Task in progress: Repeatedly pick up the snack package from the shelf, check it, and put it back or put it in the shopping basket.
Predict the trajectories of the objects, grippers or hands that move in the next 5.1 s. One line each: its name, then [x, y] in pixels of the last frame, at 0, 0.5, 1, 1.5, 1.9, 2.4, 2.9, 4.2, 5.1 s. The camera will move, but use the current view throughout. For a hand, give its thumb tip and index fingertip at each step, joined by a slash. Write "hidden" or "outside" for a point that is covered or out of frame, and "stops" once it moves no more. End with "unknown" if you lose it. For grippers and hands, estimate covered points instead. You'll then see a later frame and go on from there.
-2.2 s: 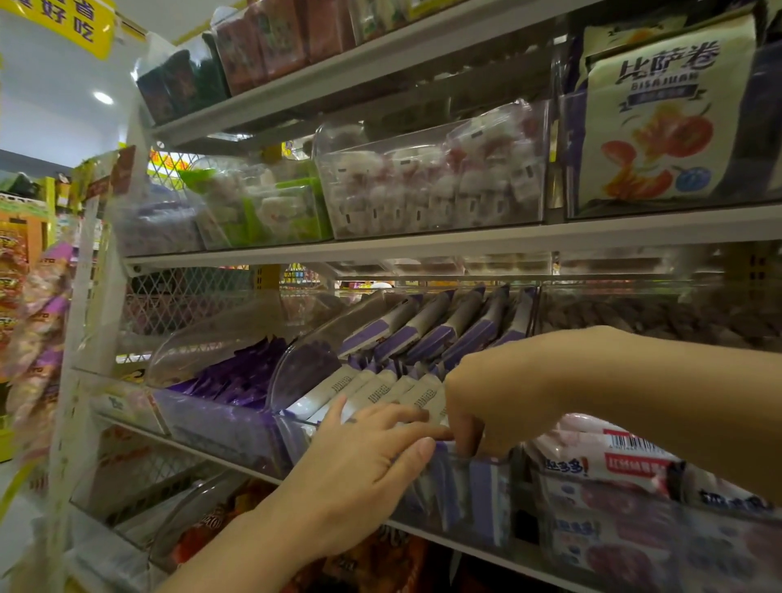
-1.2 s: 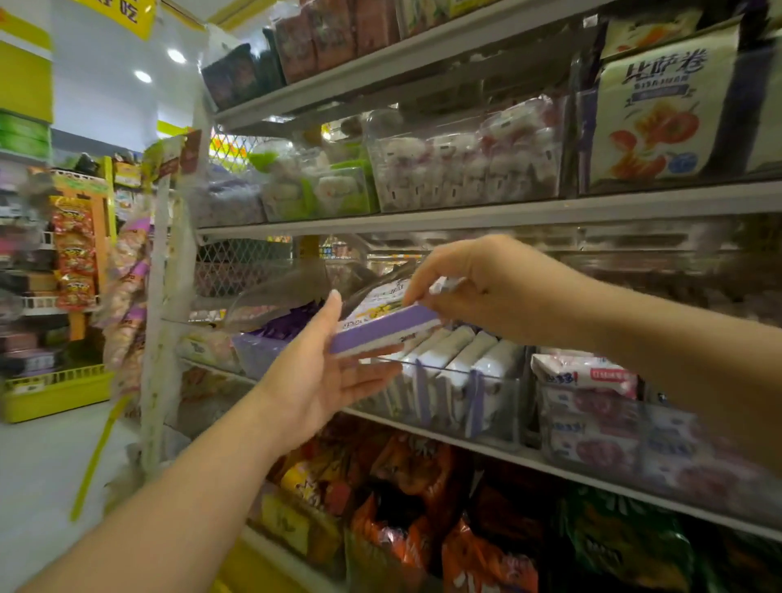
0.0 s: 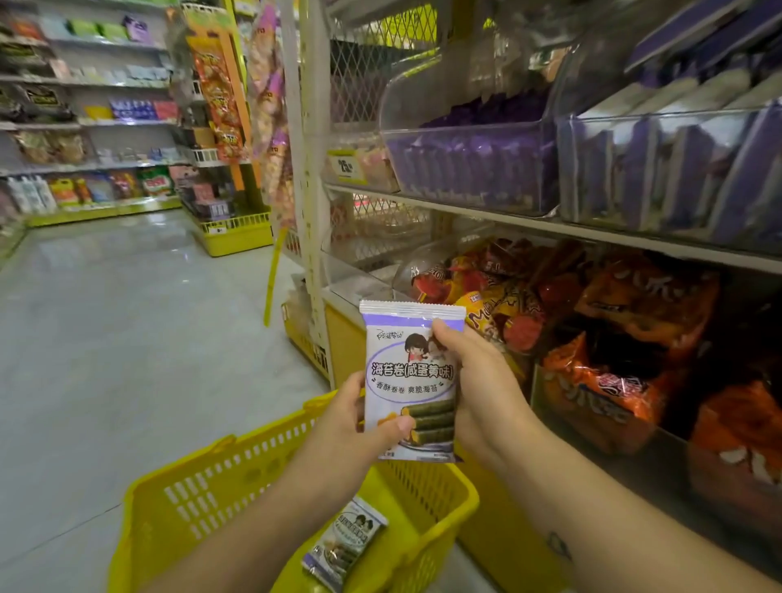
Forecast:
white and purple seaweed roll packet: [411, 381] [438, 373] [421, 402] [423, 412] [396, 374] [371, 388] [378, 373] [345, 334] [379, 370]
left hand: [406, 425]/[399, 373] [410, 413]/[419, 365] [383, 413]/[407, 417] [391, 431]/[410, 430] [379, 394]/[388, 366] [384, 394]/[390, 355] [364, 386]/[342, 310] [336, 343]/[287, 292] [385, 412]/[368, 323]
right hand: [426, 325]/[405, 327] [468, 315]/[437, 315] [437, 353]/[398, 372] [433, 366]/[397, 391] [417, 357]/[389, 334] [401, 357]/[404, 319] [411, 347]/[399, 295] [359, 421]/[380, 327] [382, 379]/[359, 342]

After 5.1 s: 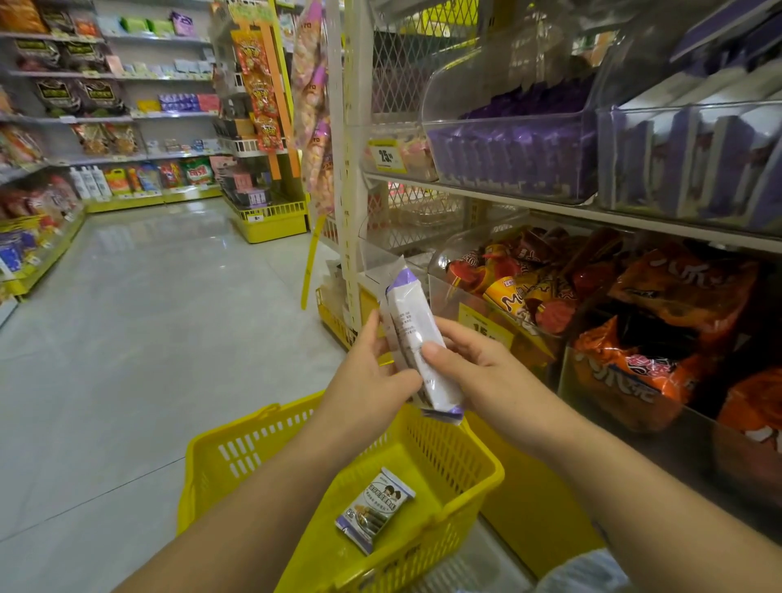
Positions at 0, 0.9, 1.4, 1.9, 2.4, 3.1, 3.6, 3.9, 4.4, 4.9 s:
white and purple seaweed roll packet: [419, 342] [436, 346] [511, 336] outside hidden outside outside outside stops
white and purple seaweed roll packet: [721, 27] [721, 27] [721, 27] [721, 27] [721, 27] [721, 27] [721, 27] [721, 27] [710, 45] outside
left hand: [425, 378]/[410, 300] [436, 374]/[428, 307] [481, 312]/[499, 280] outside outside outside outside outside [686, 79]/[665, 121] outside
right hand: [424, 348]/[403, 315] [435, 342]/[412, 324] [530, 378]/[521, 295] unknown

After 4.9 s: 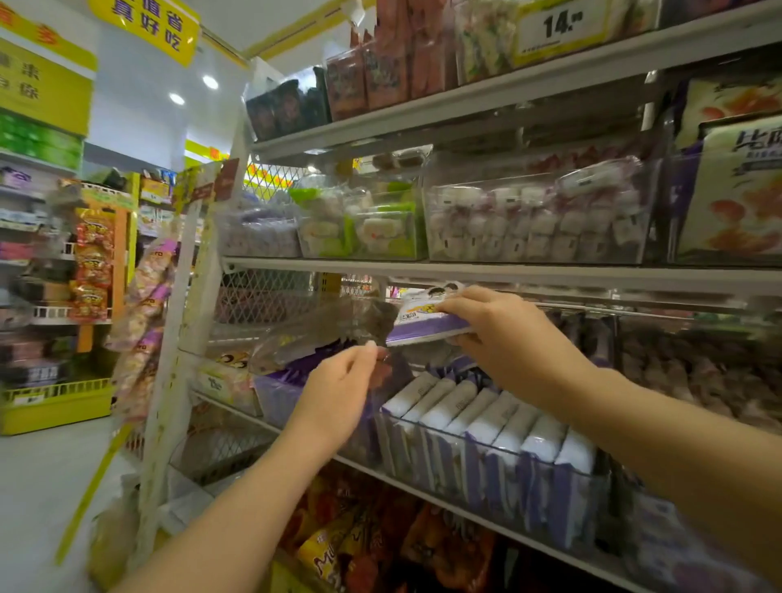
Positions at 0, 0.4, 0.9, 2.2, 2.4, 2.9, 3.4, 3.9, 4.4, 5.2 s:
white and purple seaweed roll packet: [430, 317] [294, 498] outside outside outside outside outside outside outside outside
left hand: [372, 341]/[395, 353] [277, 482]/[295, 475] outside outside outside outside outside outside outside outside
right hand: [450, 336]/[431, 303] outside/[291, 509] outside outside outside outside outside outside outside outside

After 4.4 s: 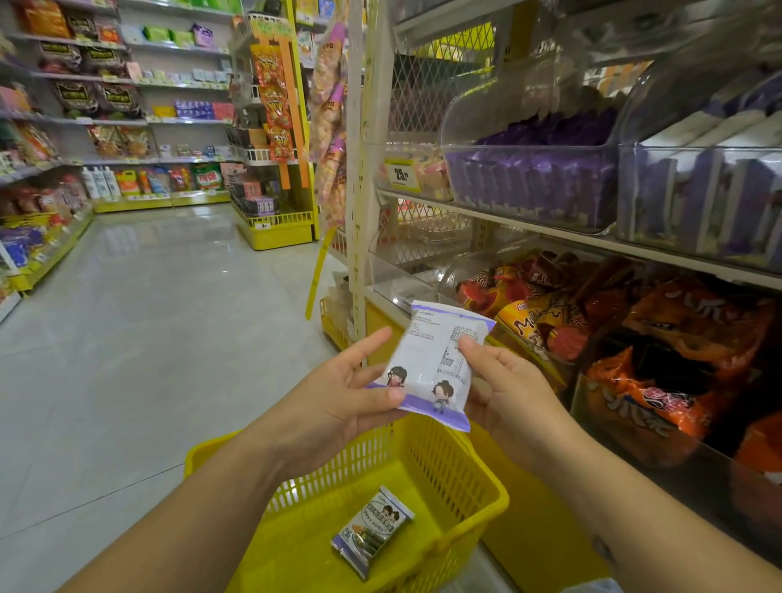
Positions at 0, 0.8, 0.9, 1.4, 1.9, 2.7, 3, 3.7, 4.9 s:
white and purple seaweed roll packet: [431, 363] [435, 350] [436, 351] [431, 372] [421, 381] [430, 368] [518, 380] outside outside
left hand: [404, 400]/[394, 328] [438, 420]/[413, 336] [448, 428]/[412, 332] [426, 408]/[408, 348] [395, 391]/[396, 342] [452, 352]/[451, 348] [526, 370]/[527, 316] outside outside
right hand: [456, 339]/[439, 351] [438, 347]/[456, 349] [437, 348]/[447, 336] [428, 367]/[432, 344] [409, 386]/[416, 349] [415, 415]/[421, 347] [519, 399]/[522, 314] unknown

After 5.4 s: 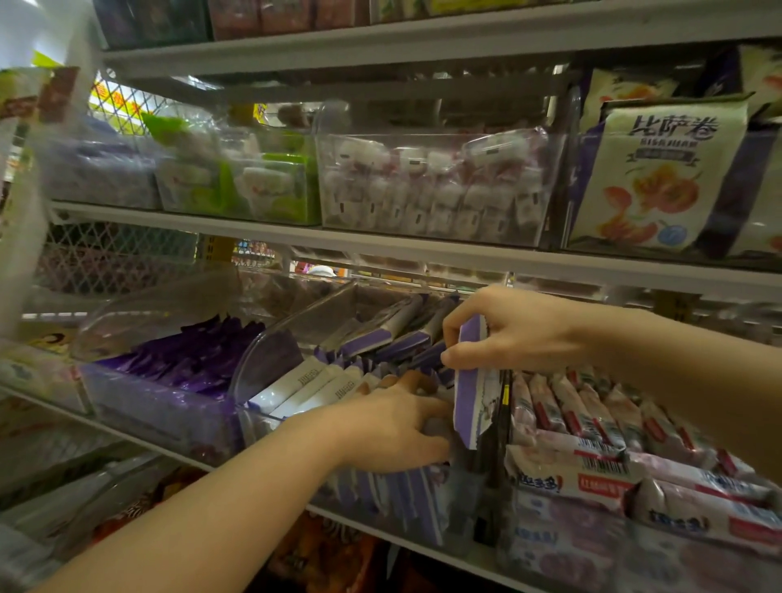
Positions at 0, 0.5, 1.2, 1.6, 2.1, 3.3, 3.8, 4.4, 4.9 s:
white and purple seaweed roll packet: [475, 383] [461, 421] [470, 454] [472, 469] [463, 481] [468, 461] [468, 461] [468, 461] hidden
white and purple seaweed roll packet: [380, 328] [380, 328] [380, 328] [380, 328] [380, 328] [366, 338] [374, 322] [157, 473] outside
left hand: [455, 451]/[473, 423] [445, 441]/[456, 417] [435, 430]/[388, 450] [416, 427]/[394, 444] [416, 421]/[399, 421] [389, 407]/[405, 393] [358, 397]/[371, 397] [121, 472]/[146, 451] outside
right hand: [430, 351]/[454, 365] [424, 415]/[439, 403] [452, 452]/[459, 413] [449, 451]/[471, 429] [439, 453]/[510, 465] [374, 345]/[362, 310] [398, 303]/[392, 308] [120, 559]/[130, 467] outside

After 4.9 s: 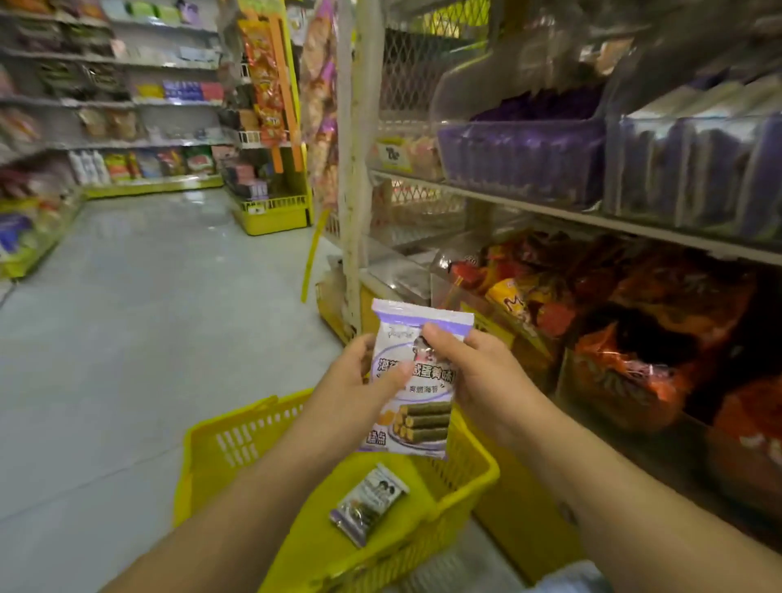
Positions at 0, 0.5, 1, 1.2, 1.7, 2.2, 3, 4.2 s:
white and purple seaweed roll packet: [415, 379] [421, 385] [406, 376] [424, 358] [414, 344] [424, 353] [401, 347] [416, 337]
left hand: [408, 362]/[410, 340] [398, 330]/[417, 331] [352, 312]/[388, 321] [396, 342]/[415, 347] [434, 348]/[413, 309] [414, 351]/[425, 313] [379, 329]/[371, 305] [424, 381]/[401, 311]
right hand: [422, 329]/[405, 332] [437, 327]/[406, 337] [429, 377]/[404, 392] [440, 357]/[420, 371] [414, 364]/[402, 341] [446, 340]/[435, 321] [438, 401]/[422, 324] [419, 377]/[409, 314]

